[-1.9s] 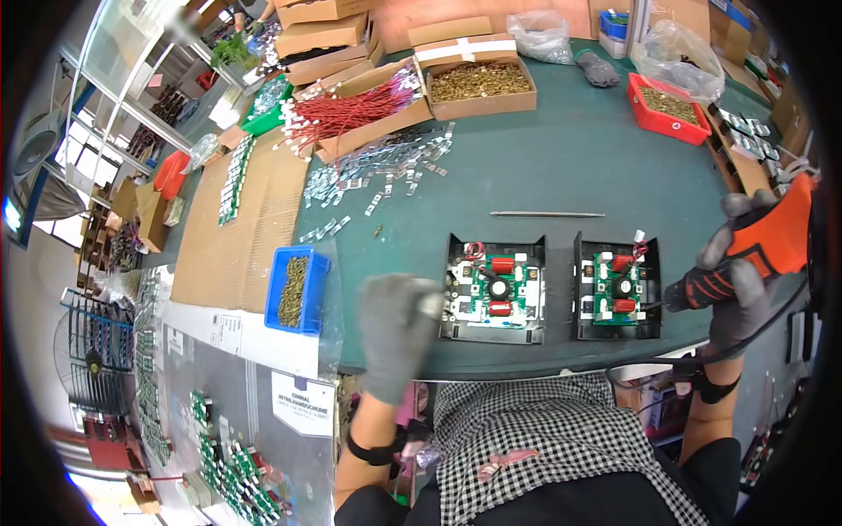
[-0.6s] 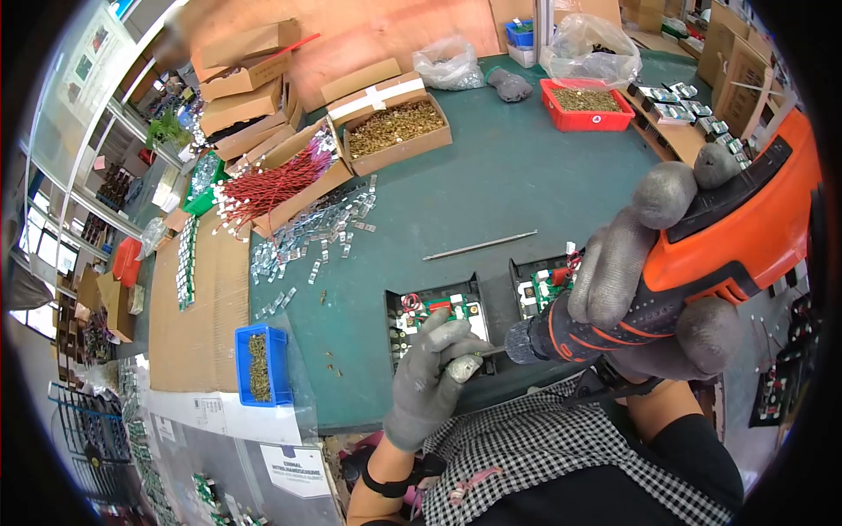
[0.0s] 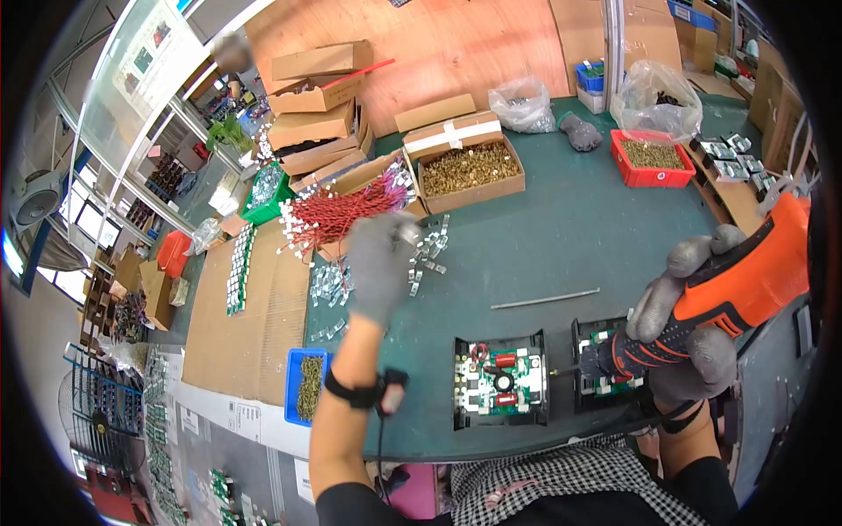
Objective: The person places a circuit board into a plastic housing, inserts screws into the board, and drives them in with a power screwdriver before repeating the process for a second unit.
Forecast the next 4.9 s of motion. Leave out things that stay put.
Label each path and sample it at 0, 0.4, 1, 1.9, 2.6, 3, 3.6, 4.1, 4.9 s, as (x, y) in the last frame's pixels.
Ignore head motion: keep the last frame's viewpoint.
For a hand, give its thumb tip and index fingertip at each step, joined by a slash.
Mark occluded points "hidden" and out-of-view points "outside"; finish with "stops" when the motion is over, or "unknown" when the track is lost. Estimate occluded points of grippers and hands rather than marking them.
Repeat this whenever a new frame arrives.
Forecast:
orange power screwdriver: (717, 296) (751, 297) (747, 332) (727, 334) (693, 319) (685, 319) (676, 352) (658, 372) (647, 331)
red twisted wire with white connector: hidden (390, 202) (546, 270) (543, 268) (564, 284) stops
left hand: (413, 234)/(409, 219) (397, 200)/(398, 196) (585, 337)/(593, 333) (582, 321)/(590, 326) (566, 406)/(598, 355) (572, 398)/(599, 352) (388, 342)/(380, 339) (492, 406)/(490, 385) (495, 418)/(500, 396)
right hand: (698, 344)/(711, 219) (726, 349)/(753, 234) (695, 380)/(731, 281) (659, 369)/(690, 301) (610, 348)/(630, 306) (609, 353)/(637, 298) (647, 404)/(684, 254) (645, 463)/(697, 274) (560, 368)/(578, 314)

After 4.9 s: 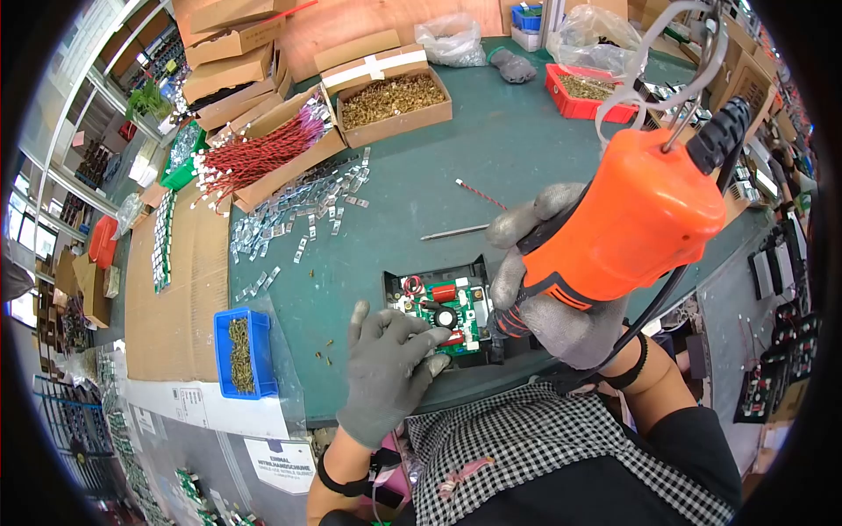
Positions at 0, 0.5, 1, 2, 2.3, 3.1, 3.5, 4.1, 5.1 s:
orange power screwdriver: (618, 230) (580, 260) (624, 257) (607, 212) (634, 163) (603, 184) (610, 238) (532, 264) (467, 299)
red twisted wire with white connector: hidden hidden hidden hidden hidden (221, 179) (201, 166) (365, 220) (353, 238)
left hand: (442, 361)/(444, 334) (445, 358)/(444, 335) (324, 344)/(316, 336) (421, 345)/(405, 317) (321, 175)/(314, 162) (205, 173)/(204, 167) (197, 150)/(201, 142) (391, 294)/(397, 285) (394, 303)/(396, 294)
right hand: (514, 287)/(530, 208) (483, 298)/(482, 241) (607, 331)/(613, 103) (562, 357)/(579, 79) (550, 256)/(566, 112) (530, 298)/(553, 104) (552, 341)/(581, 116) (456, 336)/(467, 177) (396, 367)/(426, 224)

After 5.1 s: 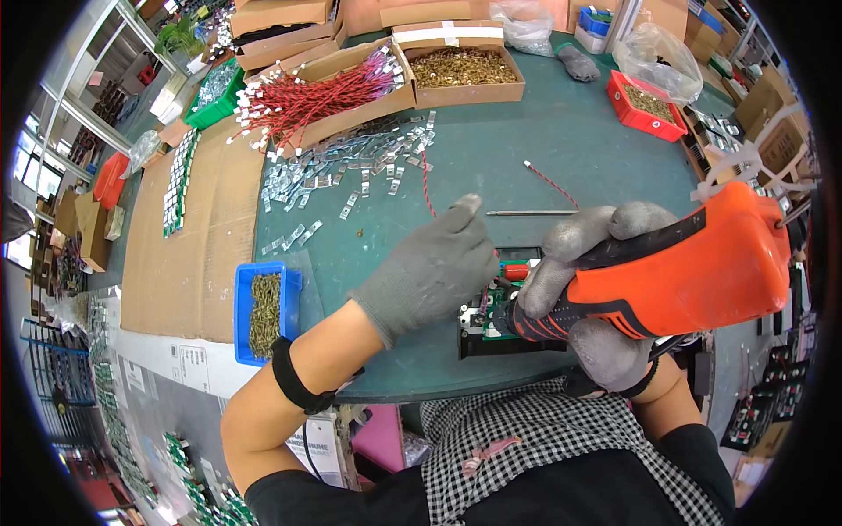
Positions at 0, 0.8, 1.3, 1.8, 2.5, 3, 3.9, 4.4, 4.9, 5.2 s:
orange power screwdriver: (664, 274) (664, 297) (684, 296) (659, 304) (640, 290) (609, 231) (754, 260) (715, 257) (695, 267) (786, 267)
red twisted wire with white connector: (429, 200) (429, 197) (430, 199) (429, 200) (437, 196) (466, 203) stops
left hand: (477, 275)/(477, 267) (471, 265)/(465, 263) (469, 266)/(467, 264) (472, 266)/(469, 268) (465, 314)/(466, 283) (457, 363)/(477, 300) (459, 365)/(481, 310) (460, 365)/(483, 313) (457, 368)/(485, 312) (500, 383)/(509, 317)
right hand: (565, 342)/(623, 198) (562, 371)/(636, 215) (621, 368)/(678, 191) (572, 377)/(637, 229) (535, 337)/(595, 211) (473, 286)/(492, 212) (617, 302)/(691, 195) (624, 289)/(657, 212) (593, 281)/(629, 236) (727, 272)/(763, 204)

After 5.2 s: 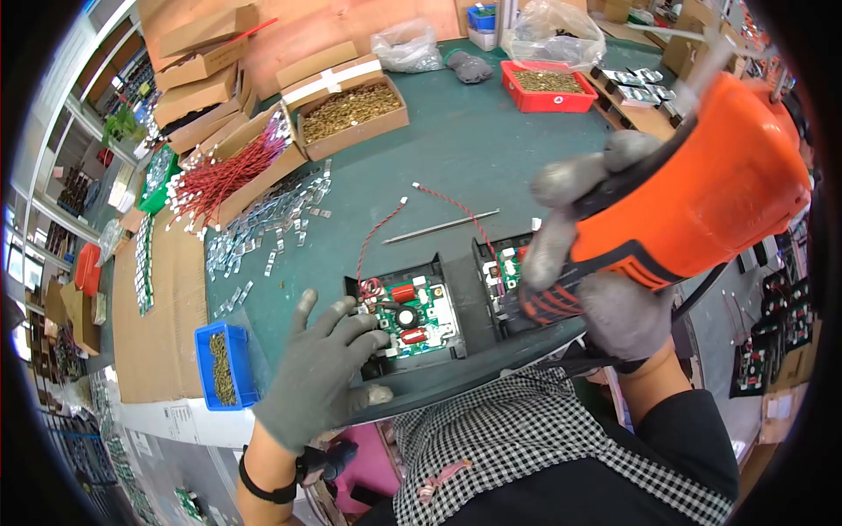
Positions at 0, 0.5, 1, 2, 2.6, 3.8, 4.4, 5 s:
orange power screwdriver: (671, 208) (653, 223) (631, 227) (702, 202) (707, 169) (664, 147) (604, 142) (603, 149)
left hand: (392, 399)/(384, 338) (499, 345)/(505, 280) (499, 335)/(504, 285) (498, 350)/(507, 292) (501, 347)/(507, 290) (499, 346)/(507, 288) (513, 347)/(494, 294) (512, 346)/(489, 301)
right hand: (538, 252)/(603, 138) (544, 260)/(578, 188) (521, 268)/(543, 197) (627, 232)/(655, 168) (638, 200)/(668, 132) (601, 183)/(624, 114) (529, 201)/(549, 119) (509, 208)/(526, 133)

